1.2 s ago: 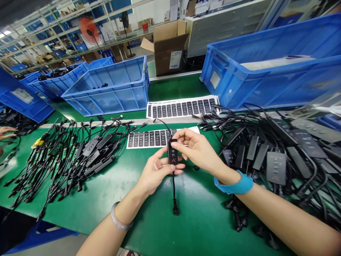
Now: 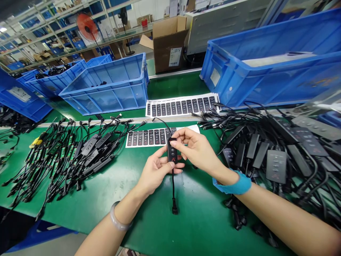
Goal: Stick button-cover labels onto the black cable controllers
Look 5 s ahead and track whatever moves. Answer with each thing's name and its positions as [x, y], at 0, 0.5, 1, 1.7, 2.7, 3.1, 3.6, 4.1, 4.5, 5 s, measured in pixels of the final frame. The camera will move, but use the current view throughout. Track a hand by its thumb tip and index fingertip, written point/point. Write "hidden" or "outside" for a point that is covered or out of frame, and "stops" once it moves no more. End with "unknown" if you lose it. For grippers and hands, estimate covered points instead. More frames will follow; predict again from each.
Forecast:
black cable controller: [173, 151] [174, 151] [174, 151] [171, 148] [169, 149] [289, 120] hidden hidden hidden hidden
black cable controller: hidden hidden hidden hidden hidden hidden hidden hidden [95, 142] [163, 148]
black button-cover label: [173, 151] [174, 152] [174, 151] [171, 148] [169, 149] [289, 120] hidden hidden hidden hidden
black button-cover label: [174, 136] [174, 136] [174, 136] [174, 136] [174, 136] [174, 136] [175, 137] [181, 126] [188, 120] [180, 138]
left hand: [181, 162]/[175, 145] [182, 163]/[176, 147] [181, 162]/[176, 145] [182, 167]/[176, 148] [176, 152]/[177, 155] [155, 153]/[155, 142] [157, 156]/[157, 145] [109, 160]/[111, 155] [95, 145]/[97, 142] [173, 158]/[165, 140]
right hand: [171, 142]/[173, 139] [172, 141]/[174, 140] [171, 141]/[173, 139] [166, 158]/[167, 132] [169, 145]/[163, 140] [273, 105]/[269, 103] [174, 126]/[175, 130] [194, 115]/[193, 121] [199, 110]/[200, 116] [184, 127]/[187, 129]

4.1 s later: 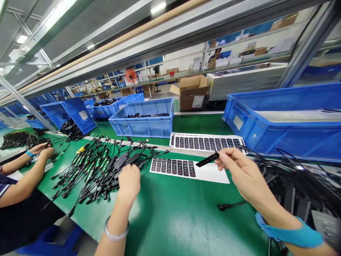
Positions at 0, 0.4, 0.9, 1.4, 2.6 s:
black cable controller: hidden [132, 158] [189, 177] [196, 185] [197, 187]
black button-cover label: [207, 160] [213, 156] [206, 171] [198, 186] [198, 188]
left hand: [137, 176]/[139, 173] [132, 160]/[132, 158] [198, 188]/[191, 171] [207, 205]/[199, 178] [208, 205]/[199, 179]
right hand: [219, 153]/[218, 158] [224, 151]/[224, 155] [210, 162]/[213, 164] [196, 177]/[198, 175] [196, 180]/[197, 177]

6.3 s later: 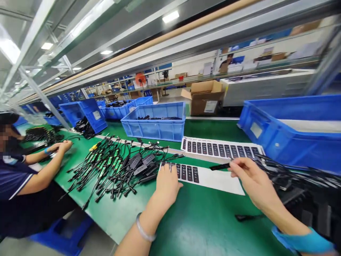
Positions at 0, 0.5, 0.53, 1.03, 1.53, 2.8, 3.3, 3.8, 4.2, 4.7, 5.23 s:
black cable controller: hidden [142, 170] [142, 170] [190, 165] [216, 187] hidden hidden [208, 192] [214, 190] stops
black button-cover label: [220, 167] [224, 167] [224, 167] [229, 168] [219, 188] hidden hidden hidden [214, 187] stops
left hand: [179, 187]/[174, 172] [148, 173]/[146, 168] [147, 170]/[146, 165] [197, 172]/[190, 163] [224, 206]/[213, 183] unknown

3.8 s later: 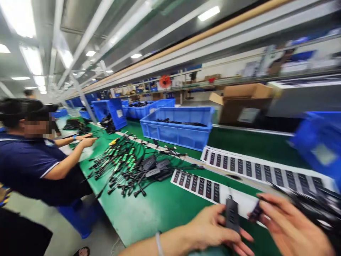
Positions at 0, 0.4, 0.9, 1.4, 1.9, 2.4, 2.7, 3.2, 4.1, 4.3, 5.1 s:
black button-cover label: hidden [236, 214] [238, 219] [238, 221] [238, 222] [233, 220] [236, 217] [231, 220] hidden hidden hidden
black button-cover label: [216, 193] [216, 193] [216, 193] [216, 193] [216, 193] [216, 193] [216, 193] [216, 193] [222, 198] [224, 200] [254, 195]
left hand: [254, 252]/[250, 218] [260, 250]/[245, 211] [256, 241]/[243, 207] [255, 241]/[247, 209] [254, 239]/[244, 207] [254, 237]/[243, 208] [265, 246]/[255, 235] [245, 218]/[245, 230] [207, 211]/[209, 197] [210, 216]/[211, 199] [188, 155]/[184, 152]

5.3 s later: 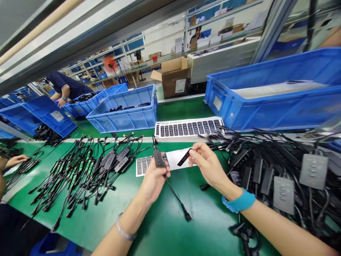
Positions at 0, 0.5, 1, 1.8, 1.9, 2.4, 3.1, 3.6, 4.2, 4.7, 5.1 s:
black cable controller: [159, 159] [178, 174] [179, 174] [179, 174] [179, 174] [179, 175] [177, 173] [176, 174] [183, 183] [204, 221] hidden
black button-cover label: [184, 158] [180, 174] [180, 175] [180, 175] [180, 175] [180, 176] [177, 173] [176, 175] [183, 183] hidden hidden
left hand: [167, 167]/[163, 155] [185, 187]/[178, 169] [186, 187]/[179, 169] [186, 185]/[180, 170] [186, 185]/[180, 170] [187, 186]/[179, 170] [179, 179]/[177, 168] [177, 173]/[176, 171] [178, 178]/[178, 171] [157, 179]/[160, 171] [160, 181]/[163, 171]
right hand: [189, 151]/[193, 153] [178, 162]/[182, 163] [178, 164]/[182, 165] [177, 165]/[182, 166] [177, 164]/[182, 166] [177, 165]/[181, 166] [174, 172]/[173, 157] [175, 170]/[170, 158] [205, 156]/[195, 146] [197, 199]/[189, 186] [216, 146]/[214, 147]

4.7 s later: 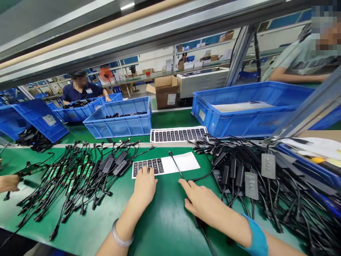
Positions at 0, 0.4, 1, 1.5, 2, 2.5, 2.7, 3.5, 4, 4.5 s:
black cable controller: hidden hidden hidden [120, 151] [164, 167] [170, 170] stops
black button-cover label: [160, 166] [160, 166] [169, 152] [175, 153] [173, 166] [171, 171] stops
left hand: [153, 179]/[156, 172] [156, 181]/[158, 172] [141, 172]/[143, 163] [124, 155]/[120, 154] [172, 175]/[166, 166] [177, 181]/[172, 167] stops
right hand: [190, 194]/[182, 183] [203, 147]/[201, 148] [174, 149]/[176, 152] [179, 148]/[183, 150] [173, 156]/[177, 157] [170, 161]/[174, 162] stops

